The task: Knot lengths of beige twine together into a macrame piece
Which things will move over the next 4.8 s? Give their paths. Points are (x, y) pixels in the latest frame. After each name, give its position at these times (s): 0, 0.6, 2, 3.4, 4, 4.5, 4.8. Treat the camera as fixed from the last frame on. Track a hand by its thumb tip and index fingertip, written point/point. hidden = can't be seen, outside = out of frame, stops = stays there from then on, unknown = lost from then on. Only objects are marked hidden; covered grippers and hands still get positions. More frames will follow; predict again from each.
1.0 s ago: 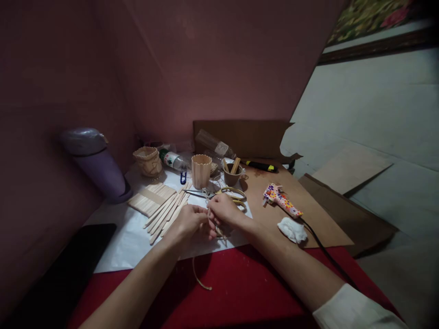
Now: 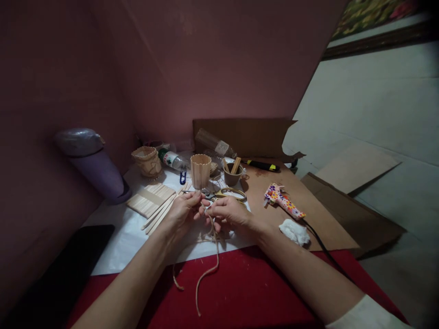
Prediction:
beige twine length: (211, 220) (212, 221) (213, 215) (227, 197) (242, 195) (249, 191) (255, 187)
left hand: (205, 193)/(205, 197) (208, 196)/(209, 199) (212, 200)/(209, 202) (223, 212)/(227, 217) (224, 227)/(226, 238) (218, 222)/(215, 226) (213, 218)/(213, 219)
right hand: (208, 213)/(207, 220) (208, 209)/(207, 214) (211, 202)/(215, 206) (238, 179)/(237, 183) (262, 172)/(263, 174) (263, 170)/(265, 175) (262, 169)/(264, 173)

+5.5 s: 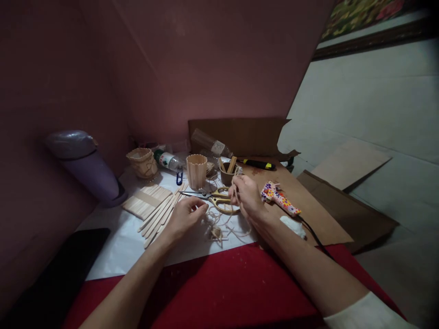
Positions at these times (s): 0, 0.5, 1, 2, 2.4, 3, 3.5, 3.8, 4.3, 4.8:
beige twine length: (237, 195) (214, 206) (213, 217) (212, 219) (211, 219) (236, 189) (233, 189) (234, 190) (242, 188) (240, 188)
left hand: (209, 206)/(207, 214) (213, 202)/(213, 205) (208, 201)/(208, 206) (212, 203)/(211, 209) (212, 207)/(209, 210) (198, 193)/(201, 198) (206, 199)/(197, 207) (201, 190)/(196, 209) (203, 199)/(200, 212) (181, 182)/(186, 188)
right hand: (234, 177)/(235, 180) (209, 193)/(212, 196) (207, 197)/(209, 200) (211, 193)/(209, 199) (211, 193)/(210, 201) (233, 175)/(236, 179) (245, 167)/(246, 175) (243, 169)/(246, 176) (256, 166)/(256, 174) (238, 178)/(239, 183)

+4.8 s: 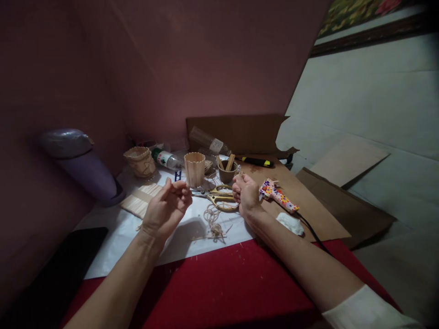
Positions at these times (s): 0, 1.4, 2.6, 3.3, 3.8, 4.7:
beige twine length: (237, 186) (210, 201) stops
left hand: (177, 180)/(183, 186) (207, 198)/(206, 202) (208, 199)/(207, 207) (208, 199)/(206, 203) (202, 195)/(198, 197) (206, 199)/(204, 199)
right hand: (235, 175)/(236, 180) (207, 196)/(211, 199) (206, 195)/(205, 198) (206, 196)/(207, 198) (203, 199)/(206, 199) (204, 200)/(209, 203)

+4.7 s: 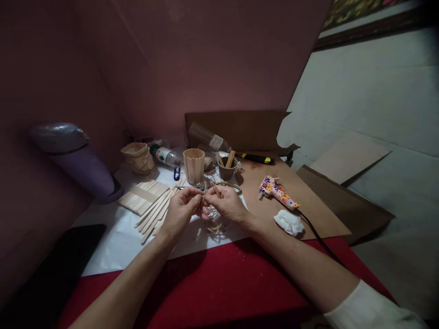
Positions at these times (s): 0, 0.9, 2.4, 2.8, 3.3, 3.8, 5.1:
beige twine length: (206, 199) (206, 200) (206, 200) (206, 200) (211, 201) (207, 209) (209, 197)
left hand: (205, 196)/(203, 196) (207, 197)/(203, 201) (208, 196)/(202, 200) (203, 196)/(198, 198) (185, 192)/(185, 190) (181, 186)/(175, 186) (206, 205)/(206, 198)
right hand: (203, 197)/(208, 200) (205, 195)/(206, 196) (203, 195)/(206, 198) (204, 196)/(207, 199) (213, 189)/(217, 194) (204, 208)/(208, 208) (213, 185)/(218, 195)

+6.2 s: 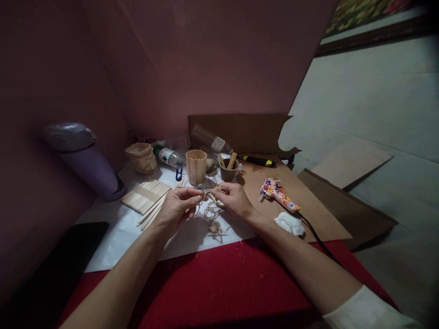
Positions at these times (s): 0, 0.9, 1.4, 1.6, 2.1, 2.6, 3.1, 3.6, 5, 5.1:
left hand: (205, 197)/(203, 196) (190, 182)/(197, 190) (213, 204)/(200, 207) (213, 204)/(205, 204) (197, 196)/(197, 196) (197, 198)/(199, 192) (197, 191)/(193, 196) (207, 199)/(205, 198) stops
right hand: (210, 190)/(220, 199) (209, 193)/(217, 199) (210, 192)/(216, 196) (210, 193)/(214, 197) (207, 196)/(215, 202) (211, 192)/(220, 199) (213, 187)/(223, 195) stops

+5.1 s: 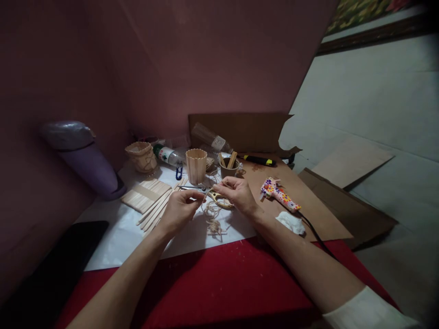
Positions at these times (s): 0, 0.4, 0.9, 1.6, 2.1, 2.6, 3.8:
beige twine length: (209, 197) (210, 198) (208, 199) (209, 202) (209, 198) (208, 199) (219, 197)
left hand: (204, 200)/(206, 199) (209, 196)/(207, 200) (205, 193)/(199, 204) (196, 188)/(198, 203) (203, 198)/(205, 195) (202, 198)/(204, 200) (215, 209)/(211, 212)
right hand: (213, 186)/(223, 193) (212, 189)/(222, 195) (209, 196)/(216, 199) (209, 199)/(216, 202) (209, 192)/(218, 198) (212, 191)/(218, 197) (227, 173)/(223, 179)

